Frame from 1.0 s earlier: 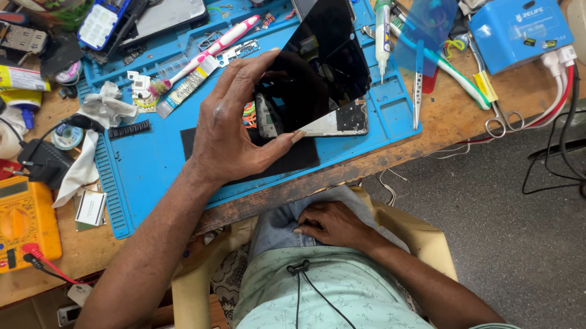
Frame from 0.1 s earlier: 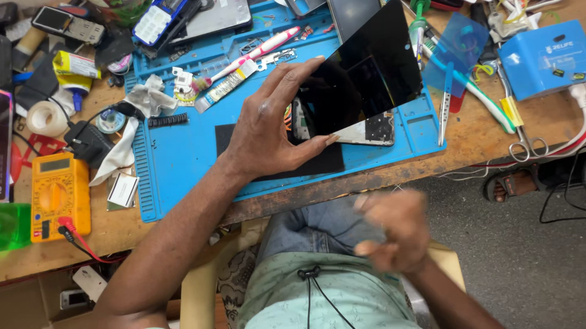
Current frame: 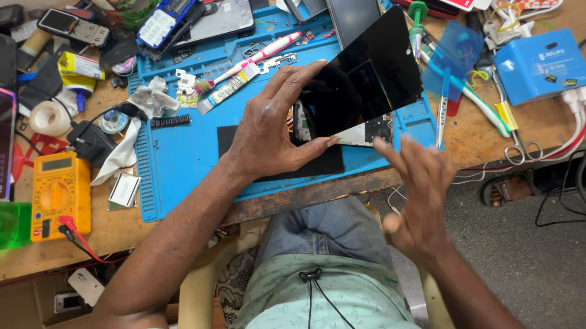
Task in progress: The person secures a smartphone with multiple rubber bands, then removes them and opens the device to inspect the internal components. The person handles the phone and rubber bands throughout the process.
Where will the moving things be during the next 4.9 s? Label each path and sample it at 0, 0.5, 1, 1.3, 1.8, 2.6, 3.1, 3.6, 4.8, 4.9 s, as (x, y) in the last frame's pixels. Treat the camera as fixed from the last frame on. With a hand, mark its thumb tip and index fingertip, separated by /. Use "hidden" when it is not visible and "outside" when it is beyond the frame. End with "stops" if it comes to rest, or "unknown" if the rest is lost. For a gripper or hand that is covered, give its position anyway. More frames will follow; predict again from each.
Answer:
black smartphone screen panel: (360, 79) (358, 82) (360, 80) (358, 80) (354, 85) (354, 79) (352, 85) (353, 84) (346, 96) (350, 107)
left hand: (334, 140)/(321, 65) (332, 142)/(321, 64) (333, 142)/(321, 64) (332, 141)/(322, 66) (328, 140)/(325, 66) (328, 137)/(322, 66) (327, 139)/(320, 71) (329, 139)/(321, 70) (315, 145)/(323, 74) (315, 146)/(323, 76)
right hand: (379, 227)/(397, 158) (353, 191)/(371, 102) (395, 252)/(365, 181) (323, 254)/(315, 234) (311, 238)/(310, 231) (371, 234)/(376, 231) (352, 169)/(362, 121) (340, 174)/(357, 118) (393, 156)/(417, 135) (394, 156)/(417, 135)

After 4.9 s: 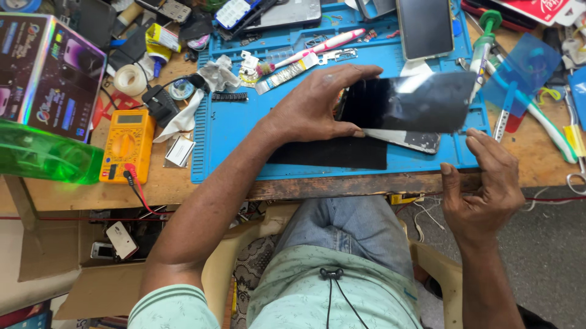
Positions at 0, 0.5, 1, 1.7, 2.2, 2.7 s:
black smartphone screen panel: (403, 102) (399, 111) (394, 116) (391, 120) (397, 117) (397, 117)
left hand: (359, 138)/(381, 69) (356, 137)/(376, 71) (353, 140)/(370, 79) (360, 145)/(378, 80) (374, 148)/(390, 86) (322, 175)/(311, 138)
right hand: (440, 159)/(469, 140) (443, 161)/(468, 139) (446, 163)/(475, 142) (453, 166)/(483, 147) (474, 166)/(503, 150) unknown

